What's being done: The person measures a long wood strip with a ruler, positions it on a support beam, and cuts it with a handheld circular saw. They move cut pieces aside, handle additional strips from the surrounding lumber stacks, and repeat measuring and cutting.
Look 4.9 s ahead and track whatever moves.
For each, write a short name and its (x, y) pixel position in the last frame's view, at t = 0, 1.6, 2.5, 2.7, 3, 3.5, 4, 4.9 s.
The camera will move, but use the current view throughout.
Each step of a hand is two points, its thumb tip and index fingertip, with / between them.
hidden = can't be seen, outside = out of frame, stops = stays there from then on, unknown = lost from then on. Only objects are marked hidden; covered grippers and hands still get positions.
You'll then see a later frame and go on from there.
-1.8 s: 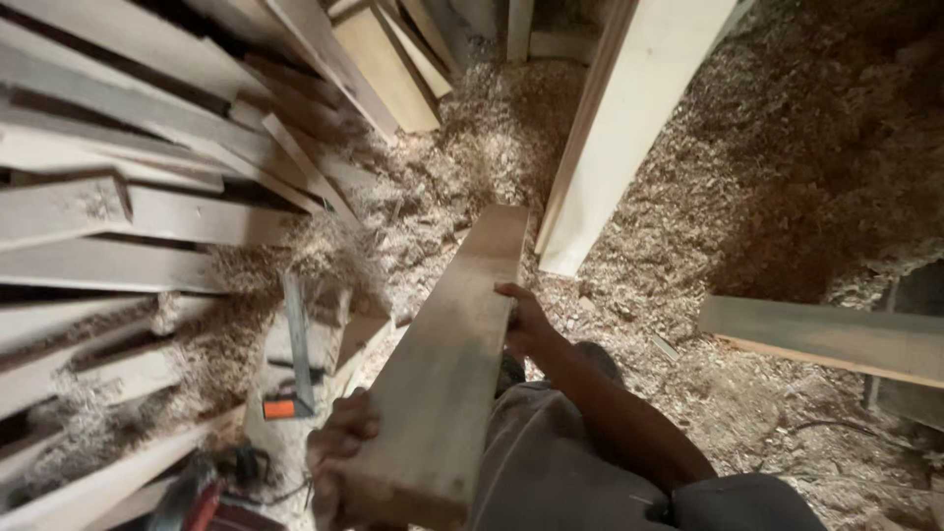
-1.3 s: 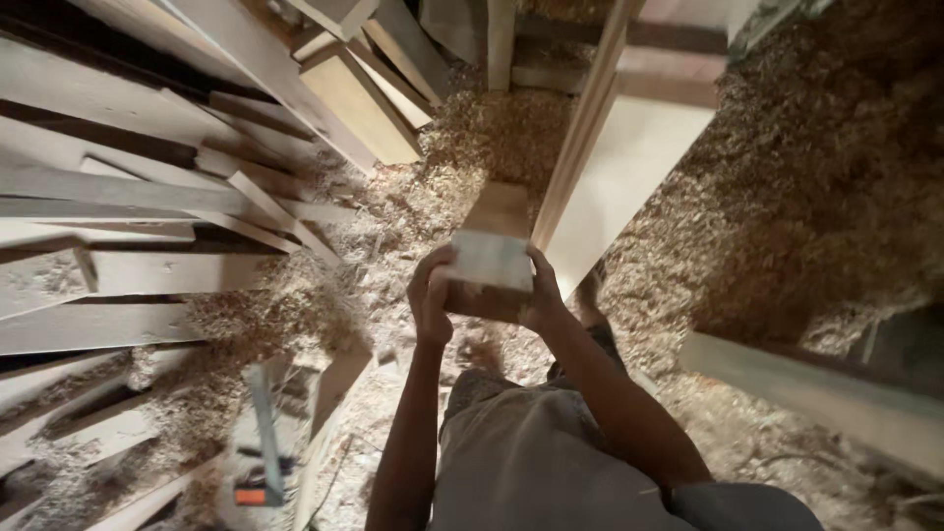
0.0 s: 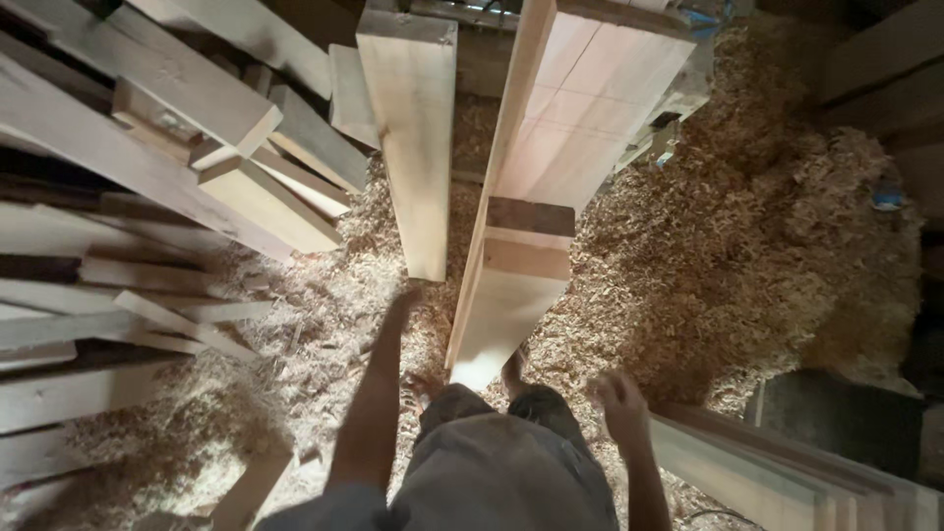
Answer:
pale wooden plank with pencil lines: (509, 310) (413, 384) (478, 464) (526, 430) (554, 411) (403, 397) outside outside
left hand: (425, 284)/(425, 277) outside outside (514, 486)/(466, 462) (560, 434)/(542, 400) outside outside outside
right hand: (601, 376)/(601, 369) (343, 445)/(340, 408) outside/(435, 484) (572, 512)/(534, 448) (631, 457)/(597, 413) (454, 473)/(447, 442) outside outside

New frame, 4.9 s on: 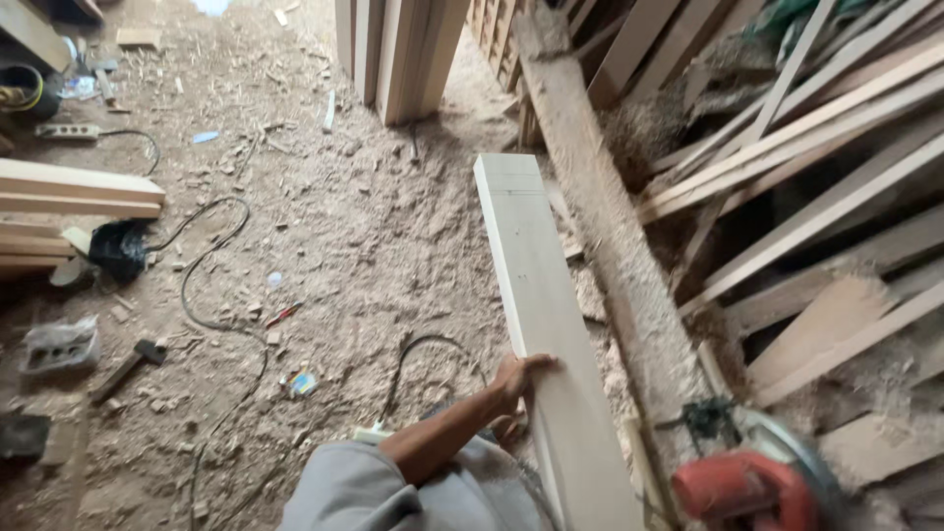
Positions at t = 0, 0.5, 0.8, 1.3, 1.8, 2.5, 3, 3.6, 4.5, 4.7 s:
pale wooden plank with pencil lines: (553, 339) (570, 258) (589, 227) (605, 205) (601, 222) (576, 188) stops
red and silver circular saw: (752, 479) (752, 479) (752, 479) (745, 483) (737, 486) (740, 466) (648, 423) (644, 415) (668, 472) (684, 492)
left hand: (552, 360)/(551, 364) (601, 242)/(569, 230) (617, 193)/(581, 172) (641, 168)/(584, 141) (662, 315)/(614, 278) (604, 366)/(591, 367) (616, 360)/(610, 337) (616, 349)/(615, 336) (630, 404)/(631, 383) (641, 422)/(642, 404)
right hand: (730, 456)/(729, 461) (696, 387)/(704, 393) (663, 336)/(677, 343) (650, 339)/(668, 337) (731, 469)/(754, 439) (748, 489)/(770, 454) (661, 426)/(682, 392) (636, 431)/(653, 405) (651, 488)/(682, 436) (672, 510)/(706, 463)

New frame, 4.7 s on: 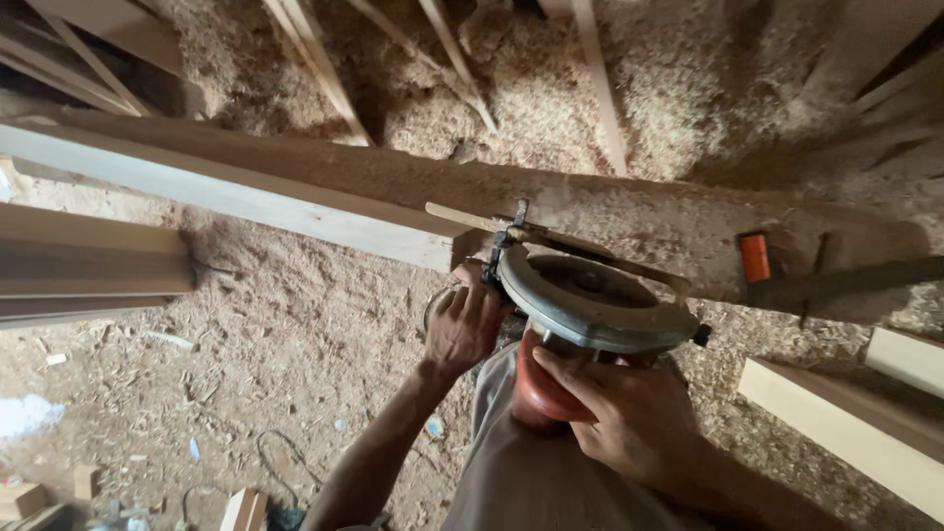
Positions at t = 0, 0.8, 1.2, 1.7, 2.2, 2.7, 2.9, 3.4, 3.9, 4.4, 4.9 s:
red and silver circular saw: (584, 317) (652, 319) (653, 312) (651, 308) (646, 304) (641, 299) (642, 299) (641, 310) (645, 322) (629, 321) (589, 328)
left hand: (505, 306)/(490, 290) (521, 302)/(533, 292) (532, 306)/(540, 312) (529, 301)/(538, 308) (525, 297)/(533, 305) (523, 296)/(529, 307) (523, 294)/(530, 306) (527, 300)/(516, 296) (548, 288)/(526, 294) (535, 294)/(512, 291) (509, 277)/(498, 308)
right hand: (572, 411)/(542, 349) (635, 423)/(598, 350) (639, 414)/(609, 346) (639, 407)/(609, 338) (633, 401)/(604, 335) (630, 397)/(599, 335) (630, 394)/(597, 333) (614, 395)/(586, 341) (610, 404)/(584, 347) (599, 409)/(572, 357) (569, 407)/(537, 355)

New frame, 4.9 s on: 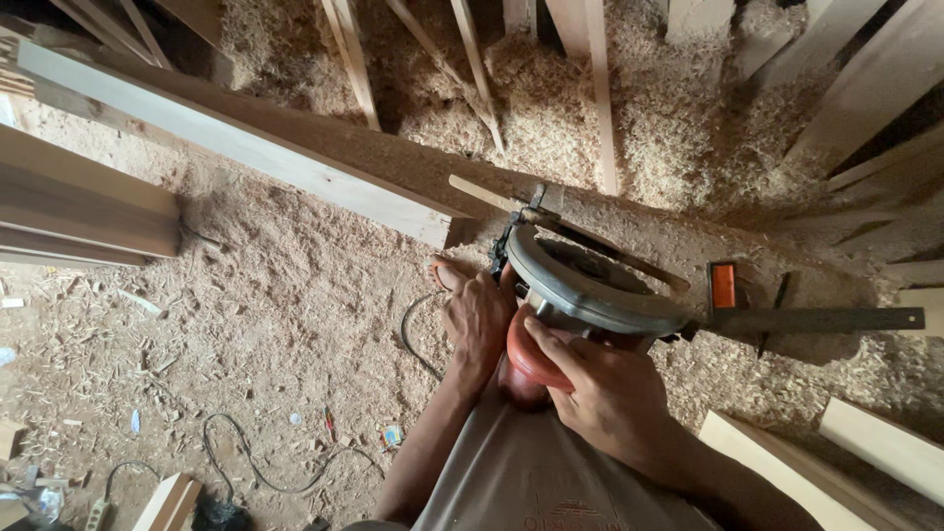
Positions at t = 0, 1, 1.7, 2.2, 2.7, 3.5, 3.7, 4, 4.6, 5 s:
red and silver circular saw: (581, 302) (493, 292) (468, 302) (466, 302) (463, 296) (449, 282) (443, 279) (437, 277) (423, 268) (411, 266)
left hand: (508, 265)/(491, 296) (427, 264)/(409, 241) (408, 266)/(399, 249) (401, 268)/(397, 255) (401, 264)/(401, 253) (387, 259)/(388, 246) (381, 254)/(380, 240) (377, 249)/(369, 233) (360, 241)/(355, 230) (349, 238)/(316, 209)
right hand: (549, 380)/(529, 322) (458, 352)/(447, 301) (455, 375)/(446, 330) (455, 373)/(445, 324) (452, 366)/(445, 333) (431, 344)/(429, 315) (424, 341)/(421, 312) (413, 333)/(408, 297) (391, 326)/(387, 291) (382, 320)/(377, 282)

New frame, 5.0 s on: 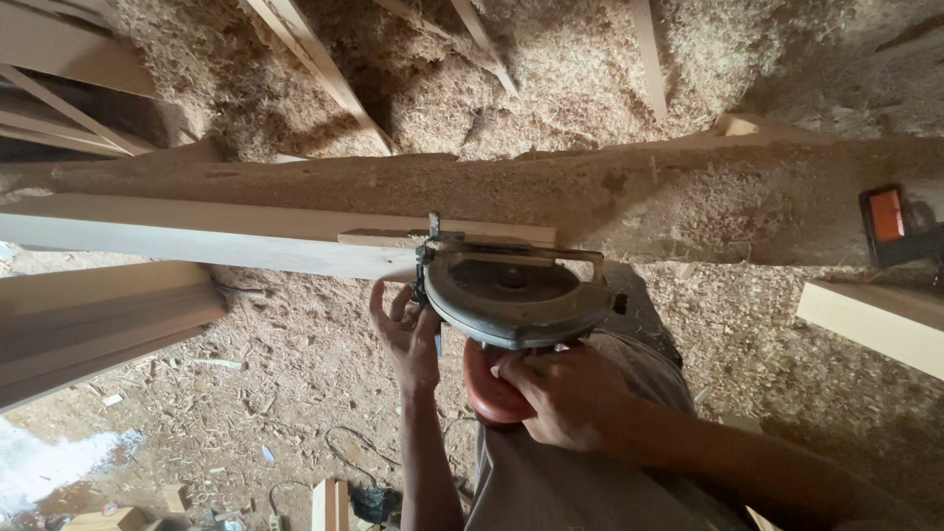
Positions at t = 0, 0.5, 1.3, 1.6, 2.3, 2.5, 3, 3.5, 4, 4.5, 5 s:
red and silver circular saw: (512, 313) (526, 303) (737, 251) (729, 175) (715, 183) (738, 185) (732, 176) stops
metal try square with orange handle: (903, 243) (903, 243) (903, 243) (903, 243) (903, 243) (903, 243) outside outside (720, 300) (495, 332) (482, 329)
left hand: (432, 306)/(379, 282) (443, 302)/(386, 279) (749, 272)/(806, 184) (787, 167)/(813, 139) (788, 163)/(795, 118) (785, 175)/(780, 121) (683, 290)/(685, 272) (666, 304)/(673, 287) (707, 353)/(664, 309) (495, 328)/(506, 336) (483, 321)/(493, 332)
right hand: (526, 407)/(502, 368) (533, 406)/(494, 351) (739, 339)/(720, 317) (750, 248)/(731, 205) (780, 236)/(773, 196) (934, 195)/(940, 166) outside outside (733, 302)/(704, 288) (498, 243)/(495, 231) (486, 241)/(478, 228)

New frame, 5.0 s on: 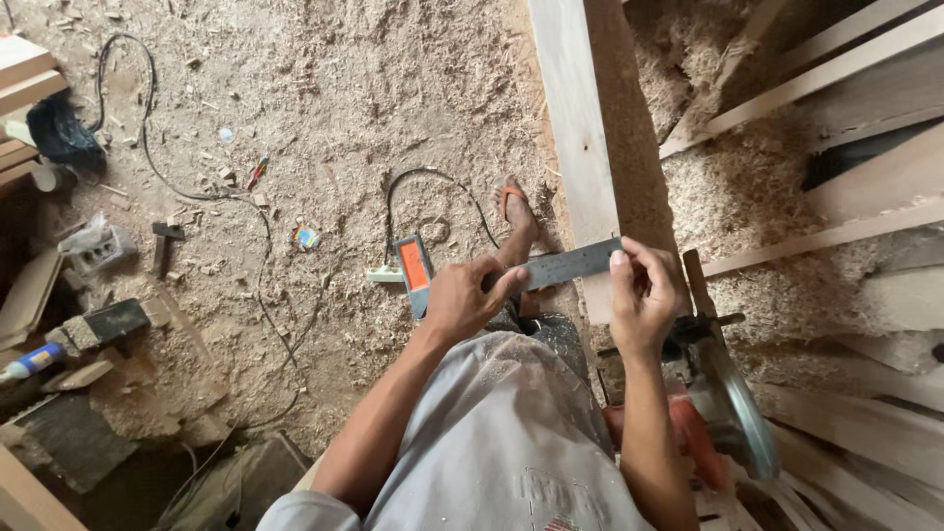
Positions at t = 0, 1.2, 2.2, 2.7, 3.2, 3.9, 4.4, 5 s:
red and silver circular saw: (705, 406) (705, 406) (705, 406) (705, 406) (705, 406) (702, 427) (706, 469) (698, 470)
metal try square with orange handle: (513, 277) (524, 271) (493, 328) outside outside outside stops
left hand: (522, 275)/(499, 280) (524, 277)/(498, 284) (579, 339)/(554, 340) (648, 470)/(656, 466) (659, 372)/(659, 336) (690, 385)/(687, 363) (669, 397)/(678, 378) (681, 390)/(646, 370)
right hand: (618, 256)/(625, 241) (617, 270)/(624, 255) (611, 334)/(615, 313) outside outside (677, 460)/(699, 435) outside/(716, 510) (671, 526)/(707, 503)

